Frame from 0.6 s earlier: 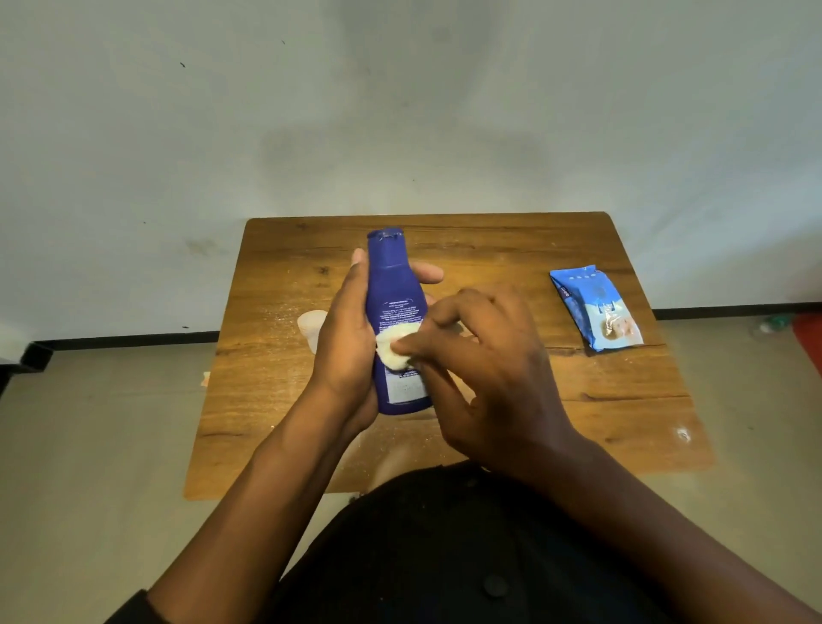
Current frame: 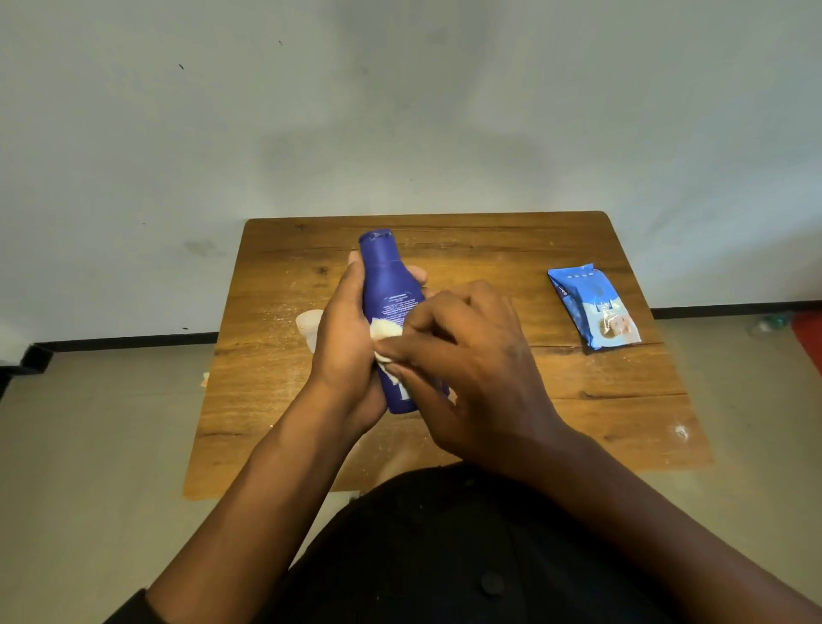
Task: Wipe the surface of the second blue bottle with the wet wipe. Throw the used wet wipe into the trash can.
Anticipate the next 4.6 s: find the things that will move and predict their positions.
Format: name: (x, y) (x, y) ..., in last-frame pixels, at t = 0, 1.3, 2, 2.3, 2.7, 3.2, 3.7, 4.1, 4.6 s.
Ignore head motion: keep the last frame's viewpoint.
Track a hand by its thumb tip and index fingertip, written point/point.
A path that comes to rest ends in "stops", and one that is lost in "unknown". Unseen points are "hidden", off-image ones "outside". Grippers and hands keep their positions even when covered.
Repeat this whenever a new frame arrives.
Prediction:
blue bottle with white label: (393, 313) (451, 295) (520, 253) (507, 269) (499, 297) (488, 289) (488, 292) (489, 293) (480, 291)
white wet wipe: (387, 340) (522, 301) (543, 259) (525, 275) hidden hidden hidden hidden (529, 278)
small blue bottle: hidden hidden (452, 324) (452, 324) (452, 315) (455, 296) (452, 296) (452, 299) (440, 307)
left hand: (361, 250)/(426, 282) (407, 242)/(464, 257) (455, 246)/(454, 225) (463, 315)/(451, 285) (447, 316)/(441, 306) (447, 295)/(447, 280) (457, 294)/(450, 268) (450, 297)/(448, 266) (385, 270)/(384, 261)
right hand: (399, 356)/(389, 337) (469, 303)/(475, 272) (486, 270)/(510, 246) (487, 281)/(503, 267) (486, 309)/(496, 290) (477, 306)/(486, 290) (479, 308)/(490, 293) (484, 308)/(493, 281) (513, 275)/(522, 254)

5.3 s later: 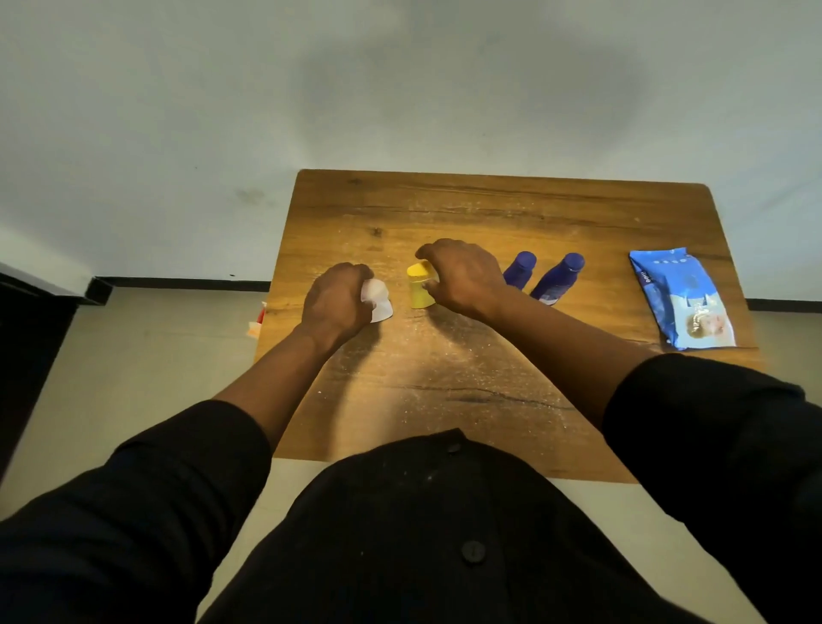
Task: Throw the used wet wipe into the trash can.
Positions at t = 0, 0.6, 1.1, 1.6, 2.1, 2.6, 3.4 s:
white wet wipe: (524, 248) (448, 234) (464, 238) (459, 241) (461, 242) (472, 197) (263, 299)
yellow container: (420, 286) (431, 273) (441, 267) (442, 266) (450, 266) stops
small white bottle: (376, 300) (372, 273) (398, 264) (411, 270) stops
left hand: (373, 306)/(369, 282) (366, 270)/(369, 254) (393, 258)/(396, 238) (404, 269)/(412, 250) (412, 274)/(411, 247) (412, 218)/(399, 200) (245, 294)/(269, 289)
right hand: (425, 280)/(421, 253) (423, 257)/(432, 235) (440, 248)/(451, 230) (440, 255)/(445, 236) (448, 260)/(451, 238) (437, 189)/(452, 196) (273, 301)/(263, 290)

